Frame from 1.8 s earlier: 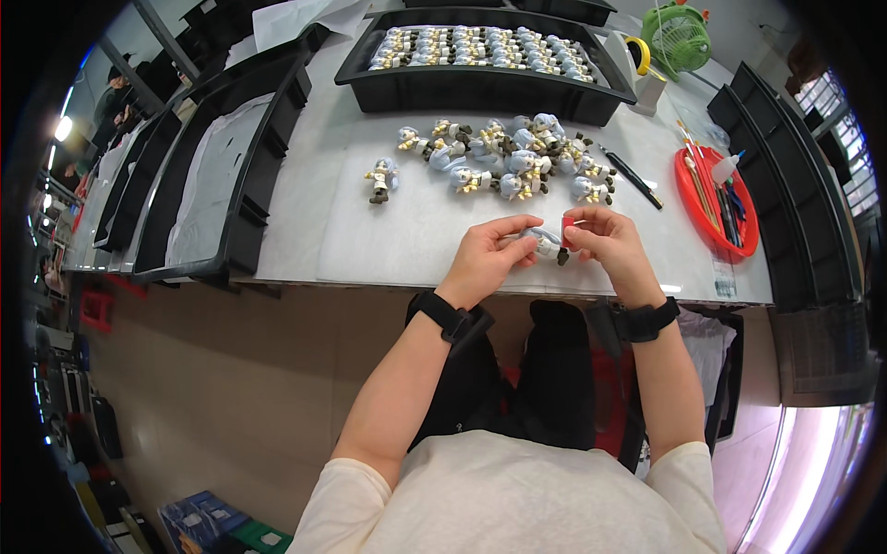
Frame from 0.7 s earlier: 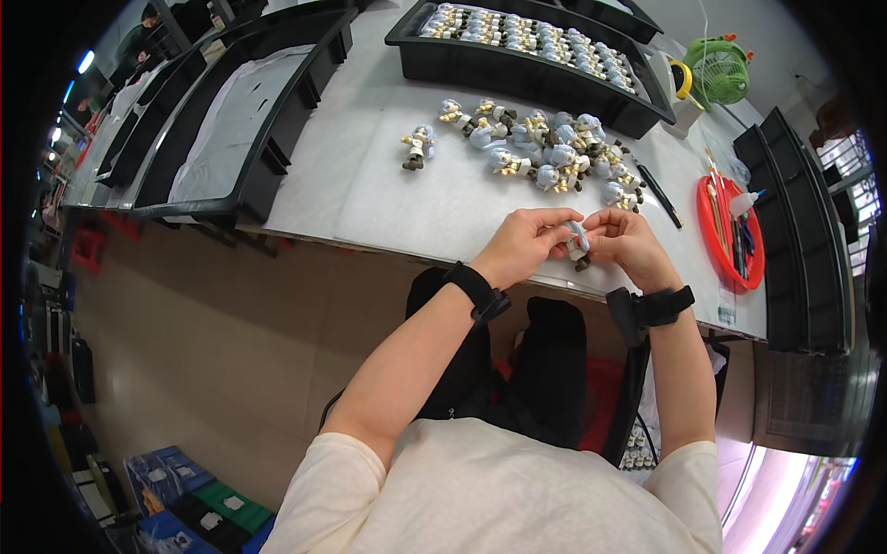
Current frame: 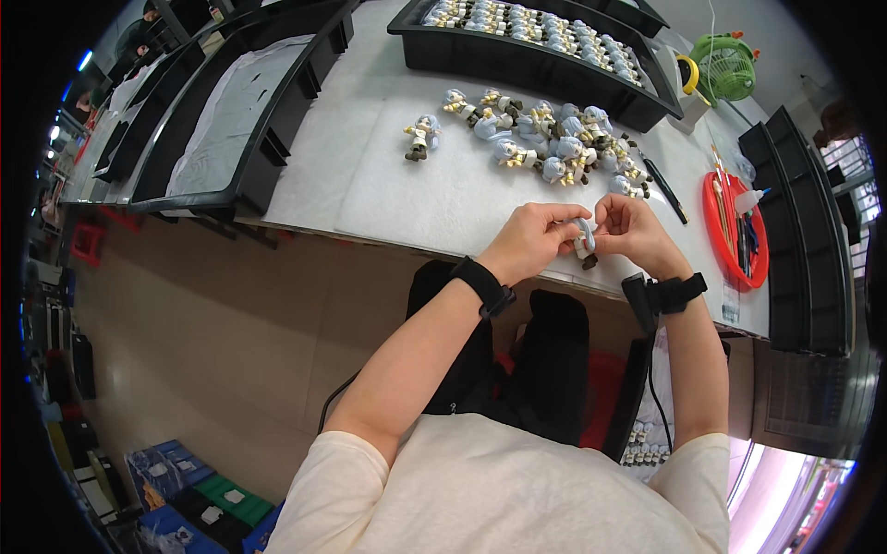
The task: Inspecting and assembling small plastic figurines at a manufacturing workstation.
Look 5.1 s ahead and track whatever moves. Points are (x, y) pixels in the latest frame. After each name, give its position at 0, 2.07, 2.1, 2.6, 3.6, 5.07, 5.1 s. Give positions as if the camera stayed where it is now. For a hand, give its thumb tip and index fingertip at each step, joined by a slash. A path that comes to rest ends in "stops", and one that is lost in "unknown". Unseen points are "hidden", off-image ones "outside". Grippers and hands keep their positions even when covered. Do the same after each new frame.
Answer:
left hand: (578, 230)/(591, 218) (557, 240)/(578, 228) stops
right hand: (591, 245)/(595, 224) (617, 249)/(640, 238) (614, 249)/(637, 238) (593, 246)/(607, 235) stops

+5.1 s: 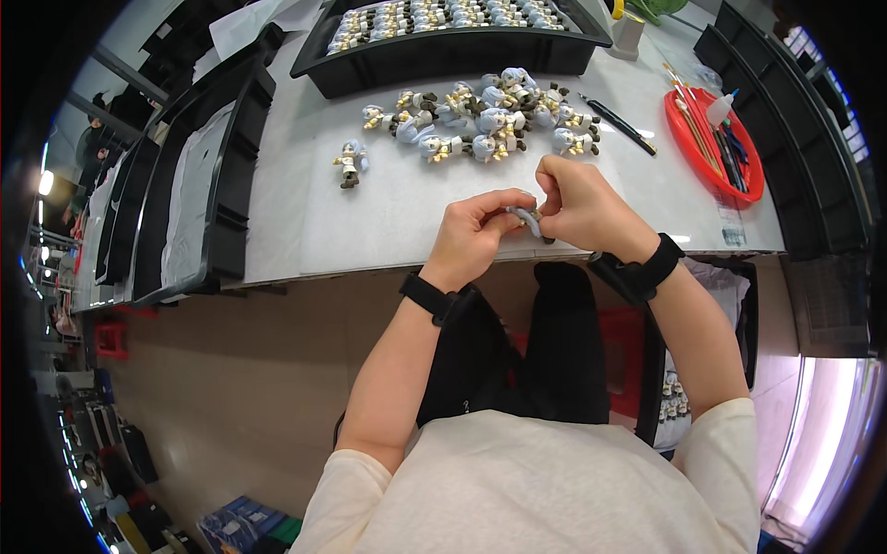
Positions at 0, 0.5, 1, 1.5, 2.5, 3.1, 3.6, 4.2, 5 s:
small blue-haired figurine: (529, 222) (538, 211) (547, 220) (549, 222) (546, 218) (549, 221) (545, 221) (549, 236) (552, 237)
small red and grey sanding sponge: hidden (590, 200) (573, 227) (567, 224) hidden hidden hidden (594, 233) (612, 180)
left hand: (510, 218)/(531, 202) (532, 215)/(529, 190) (544, 235)/(539, 207) (548, 240)/(545, 209) (548, 235)/(545, 208) (550, 237)/(548, 210) (546, 237)/(544, 209) (520, 245)/(545, 228) (523, 246)/(547, 227)
right hand: (546, 218)/(556, 192) (599, 198)/(604, 194) (581, 225)/(575, 224) (573, 216)/(567, 215) (573, 249)/(568, 217) (580, 246)/(569, 223) (585, 253)/(570, 233) (606, 240)/(602, 228) (620, 180)/(619, 177)

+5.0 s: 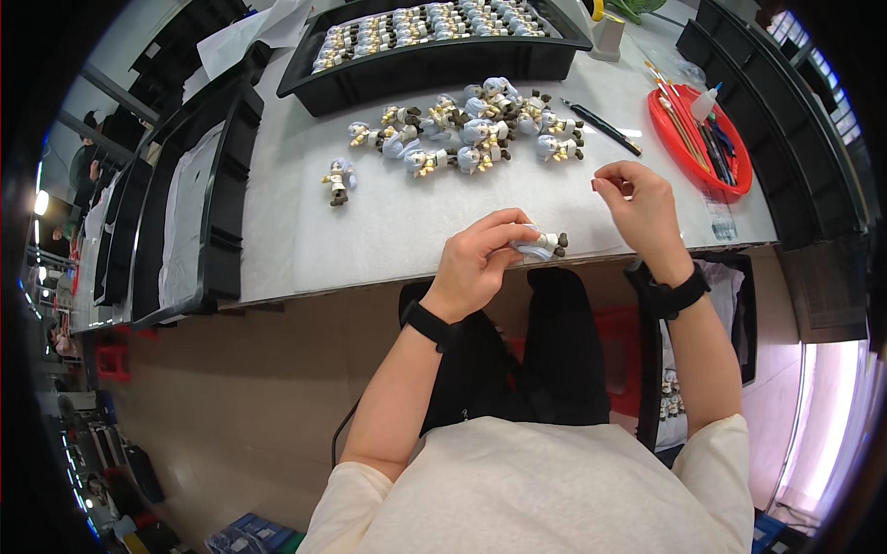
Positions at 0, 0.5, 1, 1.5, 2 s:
small blue-haired figurine: (538, 245) (526, 234) (514, 237) (692, 290) (678, 376)
small red and grey sanding sponge: (595, 184) (607, 168) (618, 155) stops
left hand: (509, 256)/(532, 236) (506, 242)/(521, 218) (502, 248)/(509, 206) (467, 231)/(469, 196) (464, 225)/(466, 195)
right hand: (603, 184)/(602, 181) (626, 157)/(619, 149) (547, 235)/(529, 226) (688, 313)/(692, 298) (675, 385)/(682, 381)

